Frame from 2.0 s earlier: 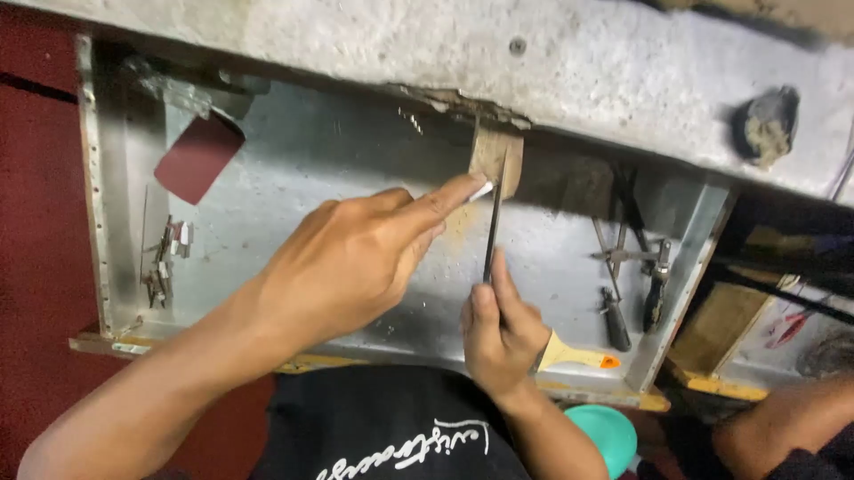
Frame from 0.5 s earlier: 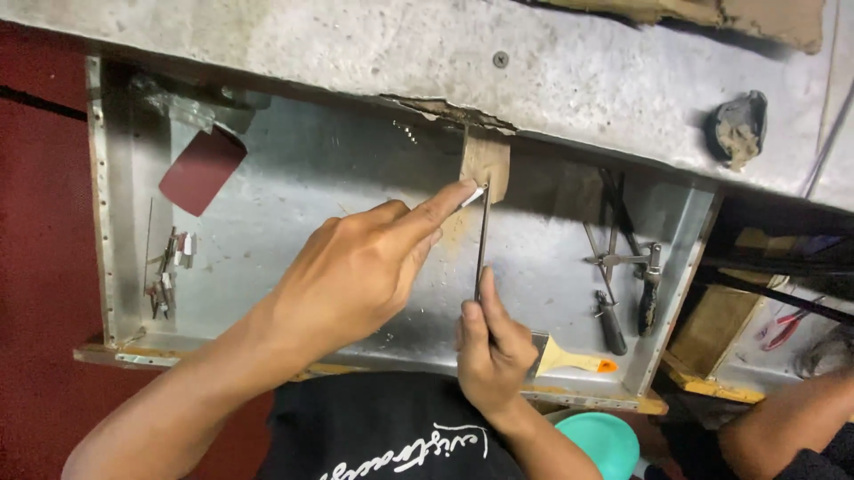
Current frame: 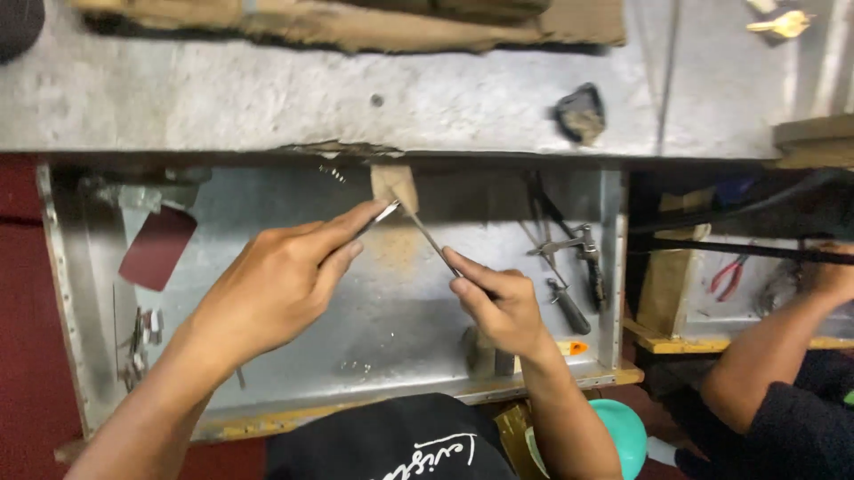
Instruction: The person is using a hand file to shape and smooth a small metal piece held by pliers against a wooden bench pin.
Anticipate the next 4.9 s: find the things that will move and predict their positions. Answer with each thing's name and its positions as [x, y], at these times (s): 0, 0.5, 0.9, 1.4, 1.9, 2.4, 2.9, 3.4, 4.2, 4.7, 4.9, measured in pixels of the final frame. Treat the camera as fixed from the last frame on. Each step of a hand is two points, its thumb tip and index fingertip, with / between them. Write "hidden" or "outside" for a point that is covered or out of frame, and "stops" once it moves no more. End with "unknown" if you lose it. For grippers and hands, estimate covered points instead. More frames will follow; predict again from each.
steel hand file: [434, 244] [481, 237] [467, 294] [464, 301] [458, 291] [460, 293] [465, 286] [491, 257] [442, 226] [420, 241] [414, 261]
red-handled pliers: [371, 224] [394, 340] [366, 358] [372, 364] [367, 351] [367, 345] [369, 346] [385, 345] [376, 257] [387, 233] [388, 231]
small metal link: [398, 203] [425, 324] [435, 337] [422, 354] [414, 355] [411, 353] [414, 350] [443, 327] [404, 227] [402, 208] [399, 210]
left hand: [354, 253]/[387, 196] [367, 372]/[407, 314] [345, 377]/[386, 326] [411, 361]/[391, 326] [403, 358]/[389, 320] [400, 356]/[385, 316] [403, 355]/[388, 314] [370, 359]/[402, 312] [371, 283]/[383, 226] [374, 270]/[386, 210] [372, 271]/[384, 211]
right hand: [456, 285]/[451, 252] [467, 294]/[464, 292] [438, 337]/[442, 323] [423, 358]/[426, 347] [429, 349]/[426, 344] [422, 354]/[426, 343] [426, 350]/[428, 339] [447, 327]/[448, 319] [448, 285]/[441, 252] [427, 297]/[434, 255] [415, 316]/[424, 275]

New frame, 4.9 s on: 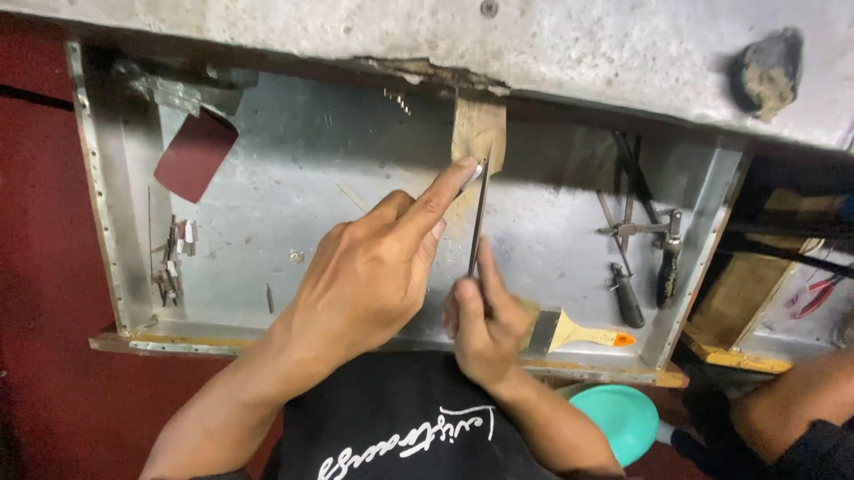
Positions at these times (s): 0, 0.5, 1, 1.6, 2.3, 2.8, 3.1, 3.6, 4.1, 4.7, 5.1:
steel hand file: [478, 224] [488, 224] [537, 181] [531, 217] [536, 184] [487, 230] [489, 217] [535, 183] [553, 188] [542, 194] [459, 228]
red-handled pliers: [462, 188] [454, 187] [430, 243] [424, 315] [450, 269] [458, 185] [457, 185] [411, 245] [296, 269] [324, 238] [395, 273]
small metal link: [482, 164] [480, 161] [485, 220] [491, 293] [488, 251] [481, 163] [480, 161] [447, 222] hidden hidden hidden
left hand: [433, 232]/[464, 163] [424, 224]/[470, 158] [425, 267]/[470, 211] [416, 331]/[481, 295] [407, 304]/[463, 242] [428, 226]/[462, 161] [428, 226]/[464, 159] [380, 270]/[426, 221] [283, 296]/[294, 262] [311, 254]/[311, 242] [418, 312]/[420, 279]
right hand: [467, 286]/[487, 244] [486, 287]/[501, 245] [499, 248]/[515, 202] [496, 291]/[489, 278] [509, 261]/[498, 238] [491, 294]/[502, 251] [488, 284]/[502, 241] [527, 252]/[544, 219] [534, 262]/[556, 226] [526, 266]/[544, 226] [441, 296]/[445, 278]

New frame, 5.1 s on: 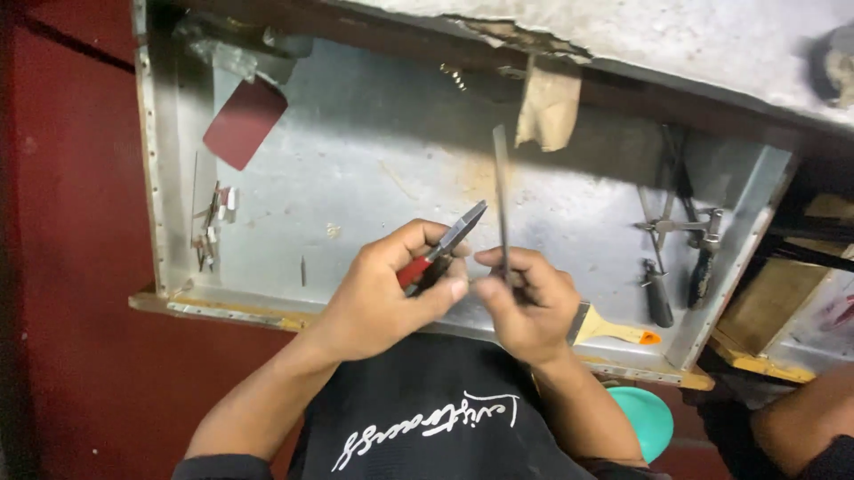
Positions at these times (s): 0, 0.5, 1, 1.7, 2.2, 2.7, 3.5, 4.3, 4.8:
steel hand file: [503, 211] [570, 249] [576, 258] [570, 265] [581, 253] [583, 249] [578, 250] [622, 228] [637, 201]
red-handled pliers: [440, 249] [451, 251] [470, 287] [469, 279] [471, 300] [468, 297] [473, 297] [495, 279] [510, 277]
small metal link: [470, 284] [506, 290] [514, 296] [508, 305] [514, 304] [512, 302] [514, 300] [535, 289] [554, 271]
left hand: [462, 289]/[465, 257] [488, 283]/[485, 240] [513, 301]/[504, 266] [500, 308]/[499, 270] [512, 312]/[500, 274] [511, 308]/[501, 268] [516, 306]/[502, 267] [470, 304]/[525, 247] [460, 299]/[525, 251]
right hand: [481, 276]/[486, 260] [511, 293]/[518, 285] [521, 299]/[520, 289] [516, 308]/[516, 297] [524, 306]/[519, 294] [523, 302]/[518, 288] [520, 302]/[519, 289] [545, 292]/[543, 282] [562, 273]/[552, 271]

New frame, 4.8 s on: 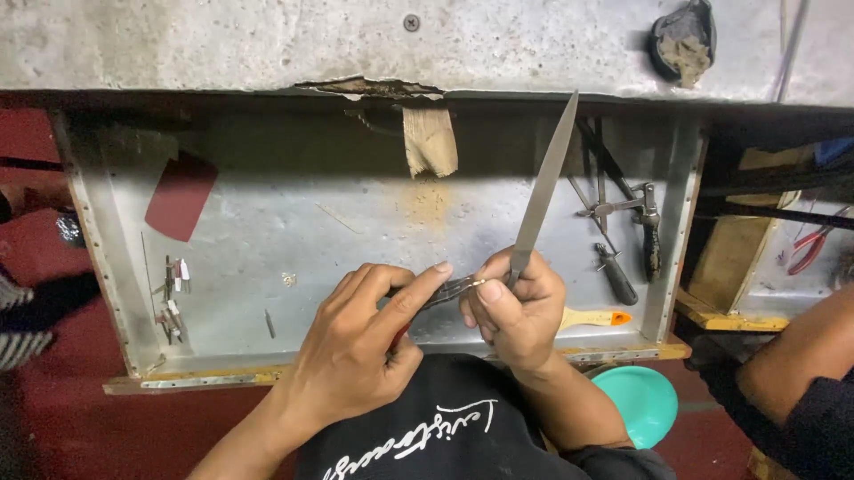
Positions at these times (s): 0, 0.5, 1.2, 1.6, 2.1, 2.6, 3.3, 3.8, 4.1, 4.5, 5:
steel hand file: [540, 200] [514, 194] [456, 198] [471, 209] [465, 192] [456, 186] [453, 186] [472, 209] stops
red-handled pliers: [438, 296] [430, 275] [365, 192] stops
small metal link: [479, 281] [465, 259] [438, 167] stops
left hand: [399, 325]/[442, 270] [391, 305]/[437, 252] [325, 191]/[426, 156] [320, 207]/[433, 152] [326, 200]/[432, 153] [319, 202]/[432, 151] [326, 194]/[432, 156] [320, 191]/[434, 153] stops
right hand: [486, 282]/[481, 281] [485, 266]/[474, 257] [483, 256]/[483, 214] [500, 270]/[498, 231] [492, 253]/[492, 216] [481, 247]/[483, 207] [483, 244]/[483, 204] [501, 270]/[501, 229] [503, 269]/[502, 231] [491, 261]/[486, 217] [495, 260]/[492, 219]

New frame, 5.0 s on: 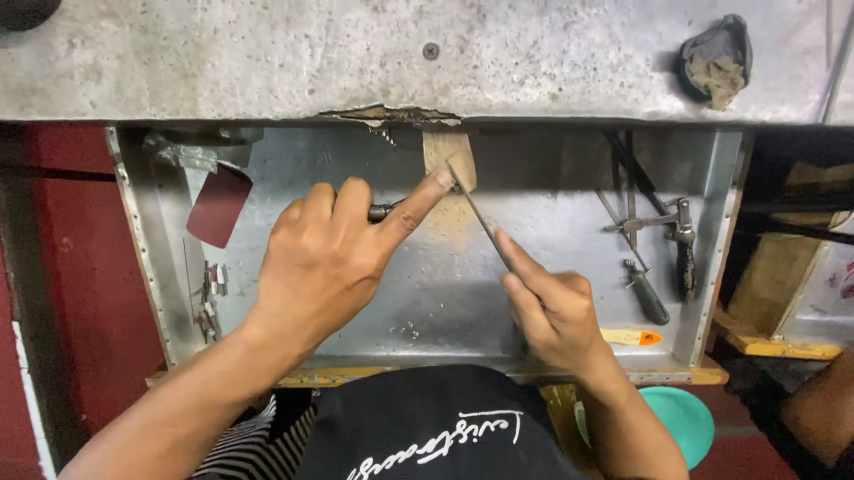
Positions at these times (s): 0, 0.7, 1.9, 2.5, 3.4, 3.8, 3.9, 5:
steel hand file: [483, 224] [488, 228] [485, 215] [521, 269] [506, 214] [475, 221] [457, 201] [467, 200]
red-handled pliers: [384, 211] [384, 213] [405, 215] [424, 324] [396, 263] [385, 217] stops
small metal link: [456, 185] [456, 184] [444, 181] [487, 295] [462, 221] [451, 188] stops
left hand: [334, 215]/[444, 178] [339, 213]/[442, 176] [404, 236]/[438, 178] [417, 349]/[477, 295] [393, 288]/[444, 242] [378, 208]/[436, 178] [373, 209]/[435, 179] [363, 208]/[437, 172]
right hand: [510, 277]/[507, 237] [513, 283]/[514, 245] [506, 269]/[507, 235] [493, 301]/[488, 275] [508, 273]/[510, 228] [500, 283]/[503, 251] [488, 258]/[483, 233] [492, 254]/[492, 228]

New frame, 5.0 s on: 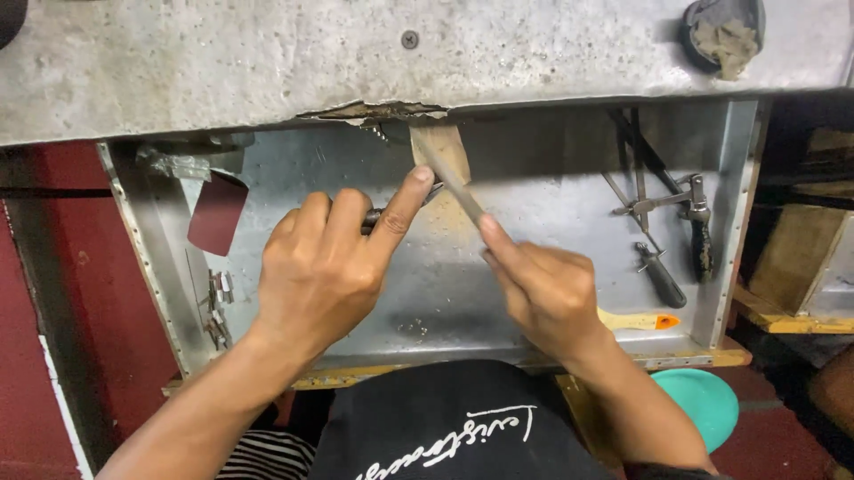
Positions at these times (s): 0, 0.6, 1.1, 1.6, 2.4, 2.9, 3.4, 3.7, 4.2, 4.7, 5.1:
steel hand file: [460, 195] [443, 178] [479, 215] [444, 179] [478, 215] [454, 194] [465, 210] [472, 215] [489, 211] [496, 221] [478, 211]
red-handled pliers: [376, 217] [373, 218] [378, 219] [375, 218] [377, 219] [376, 220] [376, 220] [376, 221] [388, 221] [404, 220] [411, 226]
left hand: [350, 213]/[424, 170] [347, 210]/[423, 170] [347, 212]/[426, 172] [345, 213]/[420, 172] [348, 212]/[423, 169] [351, 215]/[423, 172] [355, 212]/[423, 169] [346, 211]/[425, 174] [390, 242]/[425, 179] [399, 245]/[434, 173] [410, 253]/[422, 182]
right hand: [491, 249]/[488, 223] [491, 235]/[472, 215] [509, 271]/[506, 248] [485, 237]/[474, 217] [509, 268]/[504, 248] [507, 245]/[482, 229] [495, 265]/[491, 244] [497, 265]/[501, 241] [513, 271]/[511, 223] [510, 276]/[516, 232] [470, 276]/[487, 233]

